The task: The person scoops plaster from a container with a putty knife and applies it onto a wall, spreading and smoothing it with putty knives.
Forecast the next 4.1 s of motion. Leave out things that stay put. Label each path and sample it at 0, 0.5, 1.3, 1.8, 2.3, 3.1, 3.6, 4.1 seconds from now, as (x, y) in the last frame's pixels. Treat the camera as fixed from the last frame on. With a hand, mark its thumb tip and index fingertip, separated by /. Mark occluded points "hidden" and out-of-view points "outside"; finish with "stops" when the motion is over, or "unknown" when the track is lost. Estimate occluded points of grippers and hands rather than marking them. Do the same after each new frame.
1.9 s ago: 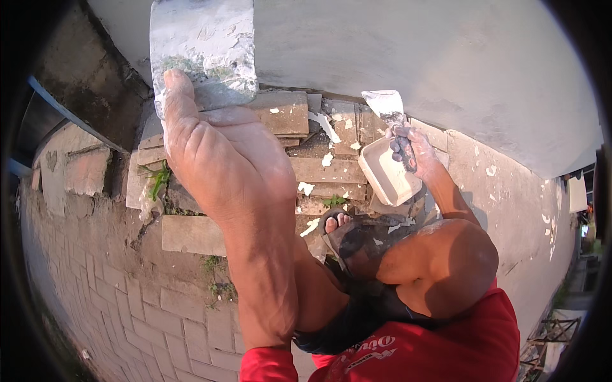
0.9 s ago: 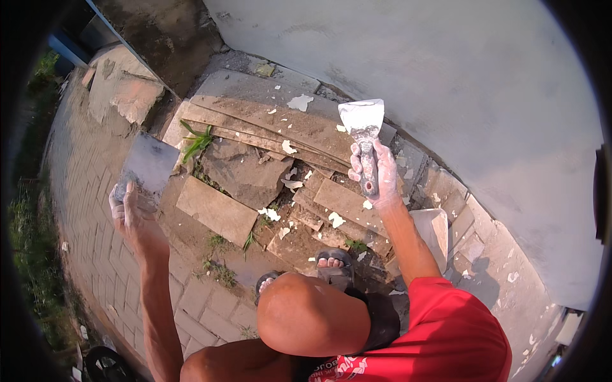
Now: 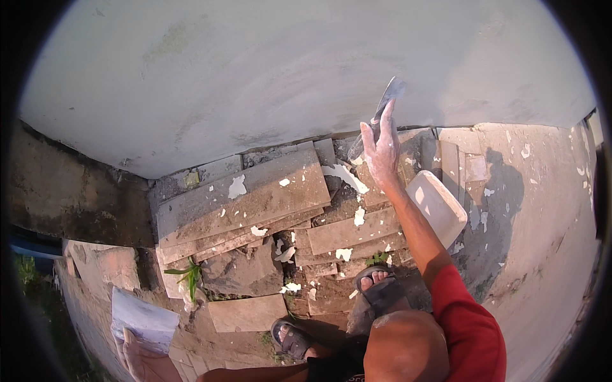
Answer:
rectangular metal scraper blade: (144, 323) (138, 299) (148, 304) (153, 308) (157, 314) (164, 327) (175, 326) (184, 327)
putty knife with dark handle: (377, 117) (347, 114) (381, 109) (390, 107) (387, 103) (350, 122) (316, 123) (303, 134)
left hand: (125, 331)/(126, 313) (131, 313)/(129, 298) (142, 314)/(139, 300) (147, 320)/(143, 308) (145, 324)/(147, 311) (153, 335)/(152, 327) (152, 338)/(141, 318) (163, 337)/(157, 324)
right hand: (365, 125)/(395, 98) (334, 125)/(363, 104) (362, 114)/(392, 93) (368, 109)/(393, 100) (365, 105)/(393, 94) (344, 132)/(353, 102) (312, 137)/(326, 101) (302, 150)/(307, 114)

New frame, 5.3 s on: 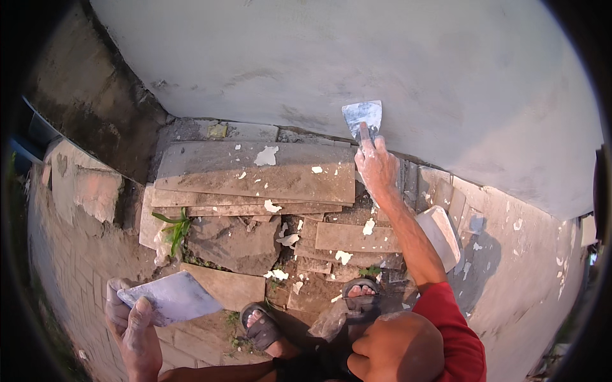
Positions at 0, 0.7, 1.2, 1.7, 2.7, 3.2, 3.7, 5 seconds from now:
rectangular metal scraper blade: (172, 298) (178, 274) (215, 288) (192, 281) (207, 261) (210, 259) (228, 253) (159, 194)
putty knife with dark handle: (366, 136) (374, 113) (297, 16) (308, 6) (277, 7) (327, 19) outside (248, 168)
left hand: (141, 301)/(133, 288) (149, 274)/(147, 265) (193, 278)/(190, 272) (174, 273)/(171, 262) (192, 255)/(188, 245) (193, 250)/(191, 244) (211, 244)/(206, 237) (138, 196)/(145, 185)
right hand: (362, 150)/(367, 121) (380, 136)/(367, 98) (318, 30)/(283, 6) (312, 33)/outside (299, 13)/(258, 7) (354, 38)/(316, 2) outside (287, 190)/(237, 158)

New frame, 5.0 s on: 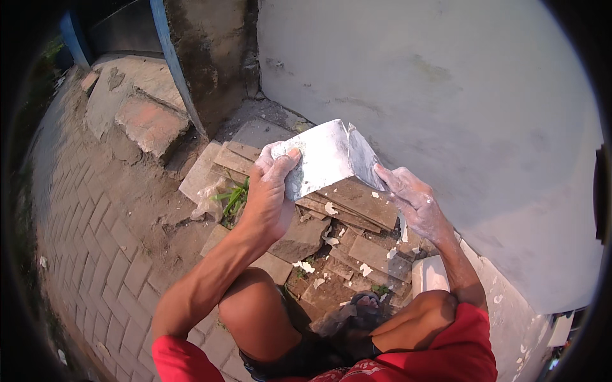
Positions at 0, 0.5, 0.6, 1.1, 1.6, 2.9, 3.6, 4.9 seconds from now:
rectangular metal scraper blade: (314, 159) (329, 154) (318, 145) (343, 139) (310, 153) (312, 133) (283, 124) (280, 110)
putty knife with dark handle: (379, 174) (419, 157) (433, 141) outside outside outside (361, 33) outside
left hand: (295, 151)/(296, 146) (315, 146)/(307, 143) (303, 140)/(295, 137) (323, 135)/(319, 136) (295, 150)/(292, 151) (298, 129)/(296, 129) (273, 123)/(270, 123) (272, 111)/(266, 111)
right hand: (393, 197)/(379, 166) (448, 173)/(421, 152) (459, 158)/(431, 135) outside outside (376, 7)/outside (366, 41)/(355, 22) (383, 12)/outside

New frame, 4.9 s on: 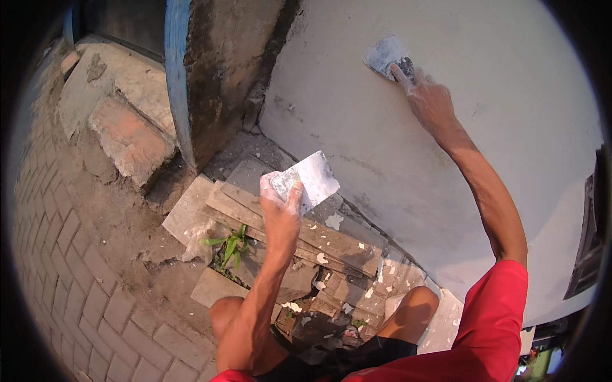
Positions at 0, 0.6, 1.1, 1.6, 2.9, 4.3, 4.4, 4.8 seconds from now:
rectangular metal scraper blade: (305, 183) (292, 187) (271, 182) (372, 249) (371, 332) (406, 297) (410, 297) (417, 297)
putty knife with dark handle: (403, 71) (389, 117) (393, 213) (442, 315) hidden (427, 310) (428, 309) (423, 304)
left hand: (297, 184)/(288, 180) (284, 188)/(273, 183) (233, 204)/(230, 183) (371, 245)/(367, 239) (383, 313)/(379, 297) (404, 291)/(403, 289) (410, 292)/(408, 290) (414, 293)/(412, 289)
right hand: (419, 92)/(394, 67) (392, 121)/(384, 94) (406, 222)/(399, 206) (445, 321)/(444, 318) (398, 310)/(400, 309) (430, 317)/(435, 310) (430, 315)/(434, 310) (424, 312)/(429, 306)

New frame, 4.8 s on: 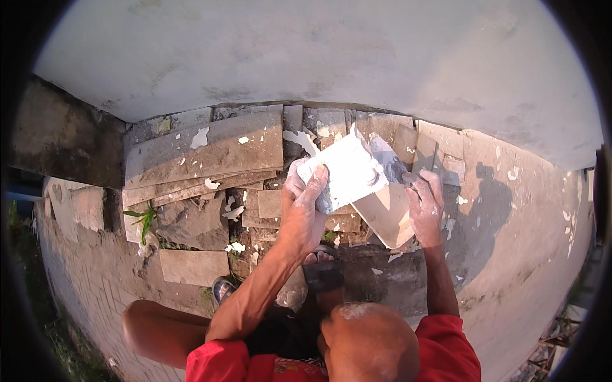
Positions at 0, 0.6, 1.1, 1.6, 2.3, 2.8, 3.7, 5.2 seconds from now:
rectangular metal scraper blade: (341, 173) (338, 169) (322, 156) (244, 159) (223, 172) (206, 182) stops
putty knife with dark handle: (401, 174) (397, 185) (395, 164) (319, 131) (267, 102) (226, 89) (230, 92) (207, 86)
left hand: (321, 169)/(320, 162) (319, 164)/(314, 153) (299, 156)/(302, 149) (224, 163)/(226, 153) (210, 179)/(214, 172) (197, 193)/(200, 188) (194, 191)/(197, 186) (195, 187)/(198, 183)
right hand: (413, 187)/(414, 175) (407, 198)/(401, 189) (397, 184)/(401, 173) (342, 135)/(328, 123) (287, 107)/(279, 81) (247, 89)/(234, 82) (251, 90)/(237, 83) (222, 82)/(211, 74)

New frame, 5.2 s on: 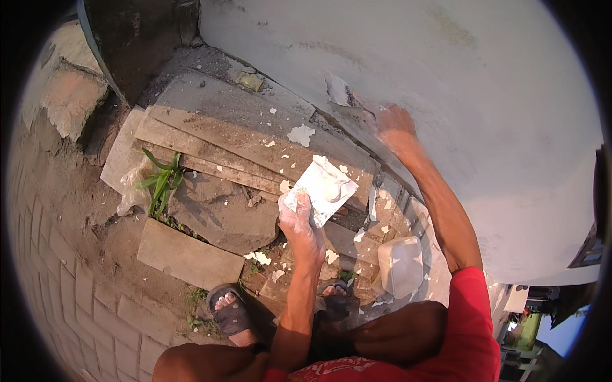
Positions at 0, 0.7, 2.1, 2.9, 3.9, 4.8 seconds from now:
rectangular metal scraper blade: (320, 191) (296, 183) (262, 184) (314, 194) (310, 196) (317, 198)
putty knife with dark handle: (355, 101) (365, 61) (383, 203) (356, 222) (357, 248) (372, 245)
left hand: (303, 193)/(299, 188) (279, 188)/(274, 183) (245, 196)/(247, 180) (301, 206)/(294, 185) (300, 212)/(292, 188) (311, 203)/(306, 190)
right hand: (374, 114)/(368, 96) (369, 74)/(362, 51) (384, 232)/(391, 205) (351, 248)/(364, 229) (360, 273)/(361, 250) (381, 265)/(376, 246)

